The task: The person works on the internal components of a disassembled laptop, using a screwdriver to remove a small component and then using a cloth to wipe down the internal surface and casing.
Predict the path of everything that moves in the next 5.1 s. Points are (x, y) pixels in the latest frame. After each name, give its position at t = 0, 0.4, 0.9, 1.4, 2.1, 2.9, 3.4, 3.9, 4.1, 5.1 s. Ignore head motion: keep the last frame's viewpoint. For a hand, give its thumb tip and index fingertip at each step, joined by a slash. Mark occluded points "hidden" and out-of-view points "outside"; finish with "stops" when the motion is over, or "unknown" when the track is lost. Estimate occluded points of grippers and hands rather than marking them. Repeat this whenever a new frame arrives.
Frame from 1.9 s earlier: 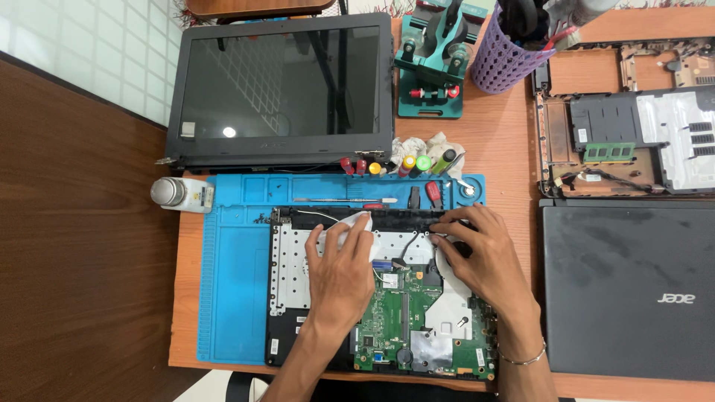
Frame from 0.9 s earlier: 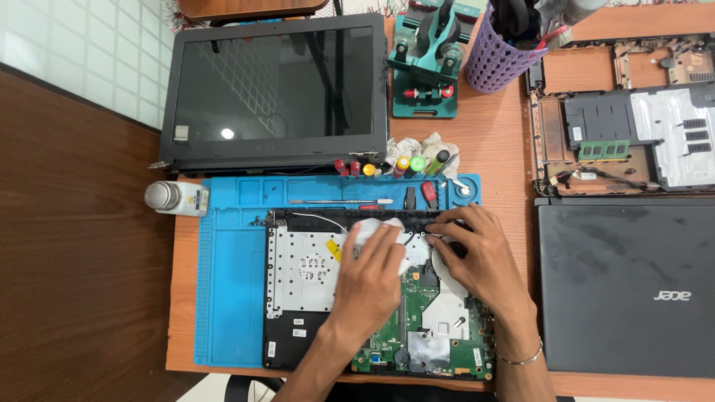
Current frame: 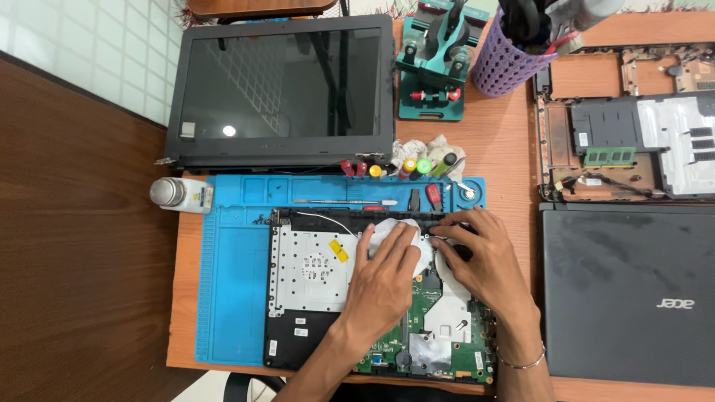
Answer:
white wiping cloth: (398, 237) (362, 235) (343, 229) (336, 233) (315, 226) (304, 236) (314, 229) (329, 232) (316, 227) (315, 223)
left hand: (403, 268)/(413, 254) (356, 258)/(364, 241) (340, 255)/(348, 239) (327, 255)/(332, 242) (316, 257)/(316, 237) (302, 259)/(305, 220) (311, 252)/(323, 216) (328, 256)/(335, 218) (313, 251)/(317, 216) (318, 240)/(317, 215)
right hand: (436, 245)/(437, 231) (435, 242)/(435, 231) (432, 241)/(432, 230) (431, 239)/(431, 226) (425, 237)/(426, 224) (344, 235)/(347, 225) (348, 221)/(353, 215) (354, 219)/(351, 207) stops

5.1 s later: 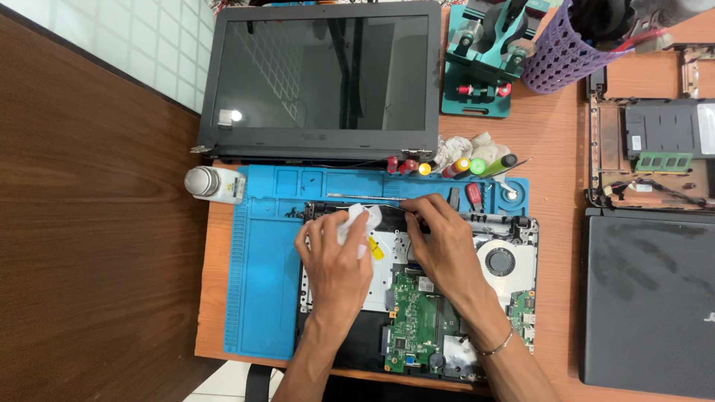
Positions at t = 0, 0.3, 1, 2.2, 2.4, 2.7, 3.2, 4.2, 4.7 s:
white wiping cloth: (360, 222) (372, 223) (367, 224) (360, 220) (367, 221) (351, 222) (359, 225) (341, 220) (342, 218)
left hand: (362, 241)/(364, 215) (382, 245)/(382, 215) (365, 246)/(374, 220) (357, 232)/(370, 211) (363, 236)/(378, 213) (346, 244)/(358, 217) (369, 244)/(369, 218) (340, 248)/(349, 213) (341, 240)/(351, 210)

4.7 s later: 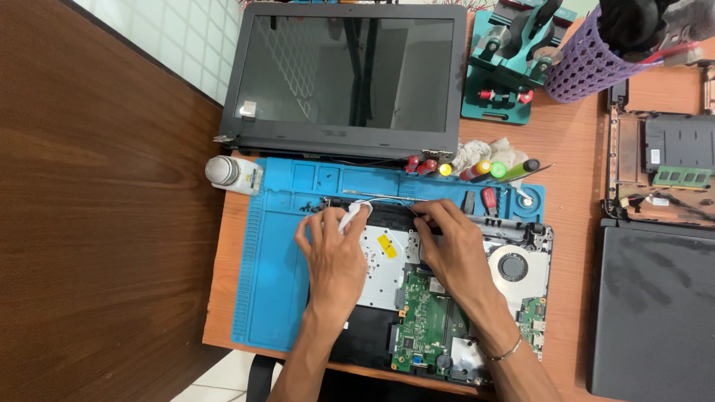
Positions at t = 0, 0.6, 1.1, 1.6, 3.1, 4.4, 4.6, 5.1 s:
white wiping cloth: (354, 216) (354, 214) (353, 214) (349, 215) (368, 216) (347, 219) stops
left hand: (351, 237)/(364, 209) (350, 241)/(364, 211) (344, 240)/(361, 209) (347, 234)/(356, 210) (378, 240)/(374, 211) (345, 238)/(354, 213) (343, 243)/(349, 213) (358, 244)/(348, 211)

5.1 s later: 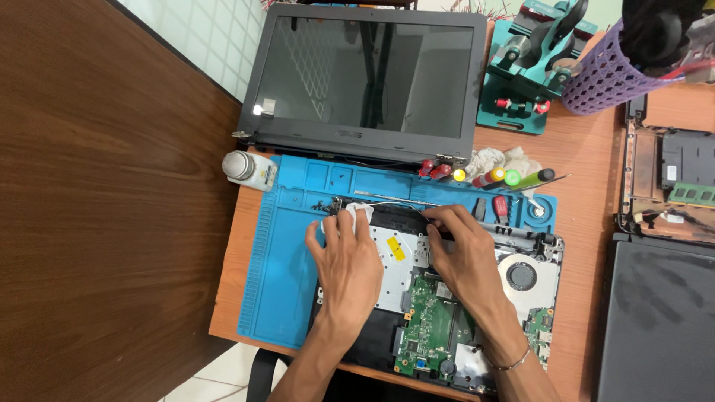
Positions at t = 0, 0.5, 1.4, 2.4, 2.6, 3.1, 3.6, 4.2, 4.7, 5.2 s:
white wiping cloth: (356, 214) (361, 217) (361, 213) (371, 214) (368, 213) (370, 215) (371, 216) (364, 214) (367, 218) (386, 225)
left hand: (366, 243)/(359, 210) (366, 236)/(363, 212) (370, 244)/(360, 205) (376, 241)/(374, 208) (373, 240)/(367, 206) (374, 246)/(368, 208) (368, 247)/(366, 206) (364, 237)/(360, 211) (366, 238)/(368, 213) (378, 243)/(392, 219)

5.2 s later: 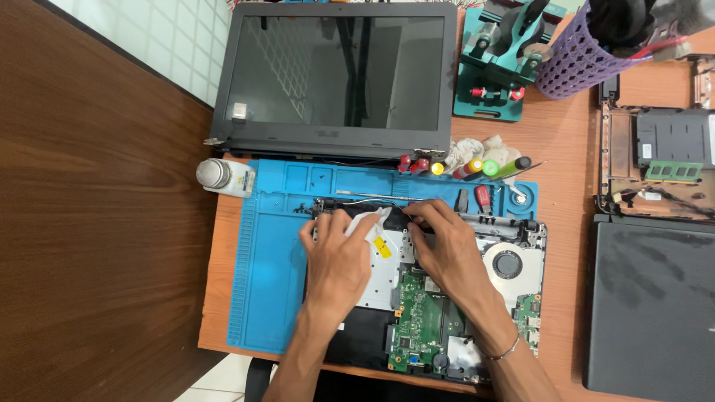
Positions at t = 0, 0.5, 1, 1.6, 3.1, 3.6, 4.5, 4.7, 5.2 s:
white wiping cloth: (370, 223) (372, 234) (368, 232) (364, 258) (359, 239) (353, 229) (365, 231) (354, 229) (374, 221)
left hand: (363, 242)/(375, 216) (365, 252)/(374, 224) (362, 264)/(361, 225) (373, 262)/(357, 256) (370, 251)/(380, 239) (365, 239)/(375, 230) (370, 237)/(382, 231) (351, 236)/(356, 212) (371, 232)/(376, 214)

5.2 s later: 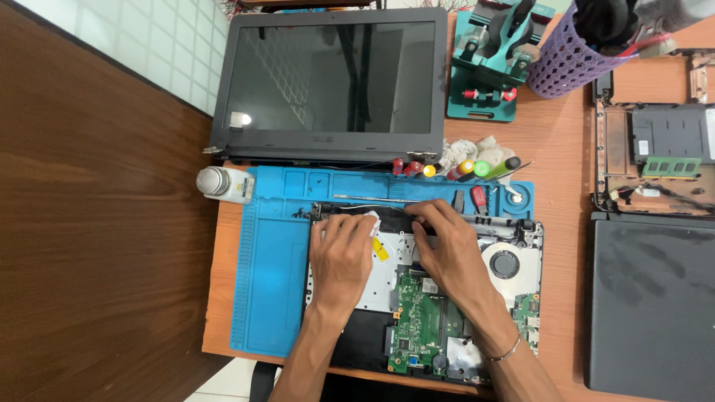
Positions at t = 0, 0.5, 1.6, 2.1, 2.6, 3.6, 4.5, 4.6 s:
white wiping cloth: (371, 222) (370, 227) (324, 207) (326, 221) (331, 208) (339, 218) (307, 224) (309, 223)
left hand: (368, 233)/(372, 215) (362, 234)/(365, 217) (322, 221)/(323, 198) (331, 243)/(335, 218) (341, 218)/(340, 199) (348, 237)/(348, 214) (313, 240)/(313, 216) (314, 241)/(316, 219)

